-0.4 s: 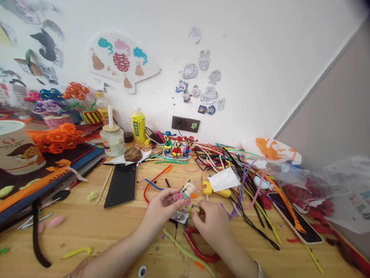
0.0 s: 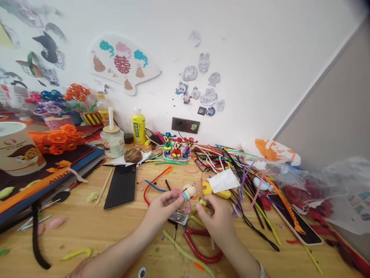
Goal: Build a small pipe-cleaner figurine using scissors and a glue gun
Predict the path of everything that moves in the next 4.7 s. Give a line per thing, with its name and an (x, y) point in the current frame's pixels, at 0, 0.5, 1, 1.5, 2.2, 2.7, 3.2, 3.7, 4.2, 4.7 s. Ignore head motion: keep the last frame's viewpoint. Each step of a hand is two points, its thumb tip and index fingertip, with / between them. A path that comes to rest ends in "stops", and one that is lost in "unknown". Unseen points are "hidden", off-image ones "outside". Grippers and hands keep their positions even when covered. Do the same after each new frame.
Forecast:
pipe-cleaner figurine head with pink hat: (186, 195) (192, 200) (195, 193) (189, 197) (188, 196) (188, 198) (188, 199) (188, 198) (188, 197) (187, 200)
small yellow lighter: (202, 202) (203, 205) (203, 204) (203, 202) (199, 203) (197, 204) (197, 205) (199, 204) (202, 203) (208, 195)
left hand: (187, 199)/(185, 199) (184, 196)/(186, 210) (192, 207)/(190, 217) (191, 211)/(191, 196) (187, 205)/(190, 200) (186, 204)/(188, 199) (187, 204)/(188, 200) (186, 204)/(188, 199) (186, 204)/(189, 199) (184, 208)/(184, 197)
right hand: (198, 204)/(201, 205) (197, 204)/(196, 196) (203, 193)/(202, 205) (190, 203)/(190, 204) (200, 202)/(203, 214) (198, 206)/(201, 217) (196, 206)/(198, 218) (199, 204)/(199, 215) (199, 202)/(202, 214) (201, 196)/(198, 198)

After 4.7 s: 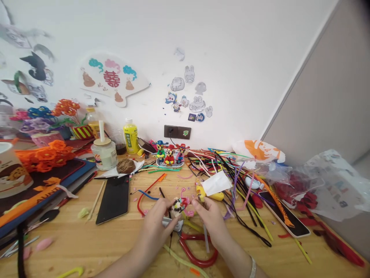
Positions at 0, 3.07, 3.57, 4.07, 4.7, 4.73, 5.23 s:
pipe-cleaner figurine head with pink hat: (180, 206) (178, 211) (166, 196) (167, 197) (169, 196) (169, 196) (176, 205)
small yellow lighter: (200, 199) hidden (206, 178) (204, 186) stops
left hand: (178, 214)/(177, 204) (183, 216)/(179, 208) (171, 200)/(166, 195) (171, 201)/(168, 195) (174, 201)/(168, 196) (174, 201)/(168, 196) (177, 213)/(176, 201)

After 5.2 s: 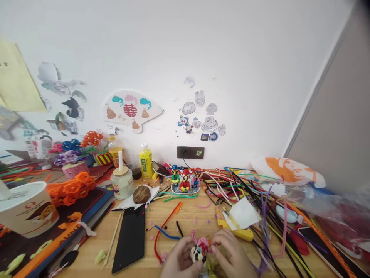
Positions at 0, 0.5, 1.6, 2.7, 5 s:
pipe-cleaner figurine head with pink hat: (199, 250) (199, 250) (199, 252) (203, 262) (197, 222)
left hand: (202, 264)/(199, 243) (200, 265)/(195, 243) (204, 263)/(195, 250) (202, 253)/(199, 262) outside
right hand: (213, 246)/(212, 253) (213, 247)/(214, 255) (213, 248)/(212, 254) (208, 265)/(204, 253) outside

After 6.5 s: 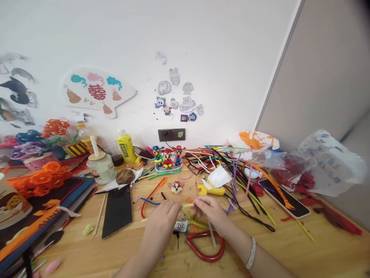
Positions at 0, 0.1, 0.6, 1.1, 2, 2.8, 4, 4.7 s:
pale yellow pipe cleaner: (187, 205) (186, 206) (188, 208) (187, 213) (187, 216) (187, 206) stops
left hand: (175, 212)/(180, 210) (175, 212)/(180, 210) (182, 212)/(187, 215) (187, 214)/(188, 226) (184, 221)/(186, 219) (185, 214)/(189, 213) (184, 217)/(189, 210) (188, 211)/(188, 218)
right hand: (193, 200)/(193, 211) (192, 204)/(192, 214) (195, 206)/(192, 209) (194, 212)/(191, 215) (190, 223)/(193, 225) (188, 207)/(189, 215) (192, 205)/(194, 211) (192, 208)/(191, 211)

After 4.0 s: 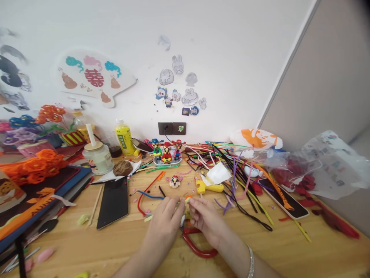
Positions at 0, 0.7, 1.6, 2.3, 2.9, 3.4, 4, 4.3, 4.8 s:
pale yellow pipe cleaner: (187, 202) (186, 203) (188, 203) (186, 206) (178, 203) (185, 208) (183, 213) (183, 215) (173, 210)
left hand: (181, 212)/(187, 205) (185, 206)/(185, 213) (186, 210)/(192, 211) (185, 212)/(189, 203) (186, 215)/(190, 214) (184, 211)/(187, 214) (183, 210)/(183, 219) (183, 207)/(180, 218) (179, 196)/(176, 192)
right hand: (190, 200)/(192, 207) (190, 203)/(189, 206) (190, 205)/(193, 212) (189, 206)/(185, 216) (187, 209)/(185, 220) (188, 208)/(184, 215) (184, 212)/(183, 221) (184, 213)/(184, 221) (173, 226)/(168, 220)

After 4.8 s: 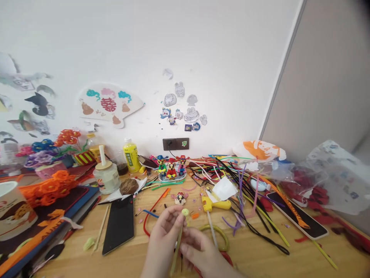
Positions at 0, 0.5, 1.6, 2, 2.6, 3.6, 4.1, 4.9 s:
pipe-cleaner figurine head with pink hat: (180, 198) (181, 197) (185, 223) (173, 221) (170, 221) (177, 231) (166, 217) (171, 217)
pale yellow pipe cleaner: (181, 230) (200, 198) (197, 209) (194, 214) (191, 217) (193, 231) (193, 230) (205, 238)
left hand: (187, 214)/(183, 210) (184, 200)/(181, 194) (196, 225)/(193, 226) (189, 219)/(186, 222) (185, 217)/(183, 226) (195, 231)/(191, 237) (180, 211)/(176, 223) (184, 216)/(181, 226)
right hand: (181, 249)/(176, 242) (202, 207)/(203, 213) (200, 216)/(196, 222) (204, 221)/(201, 224) (204, 223)/(199, 220) (195, 230)/(194, 232) (197, 228)/(194, 229) (230, 205)/(224, 200)

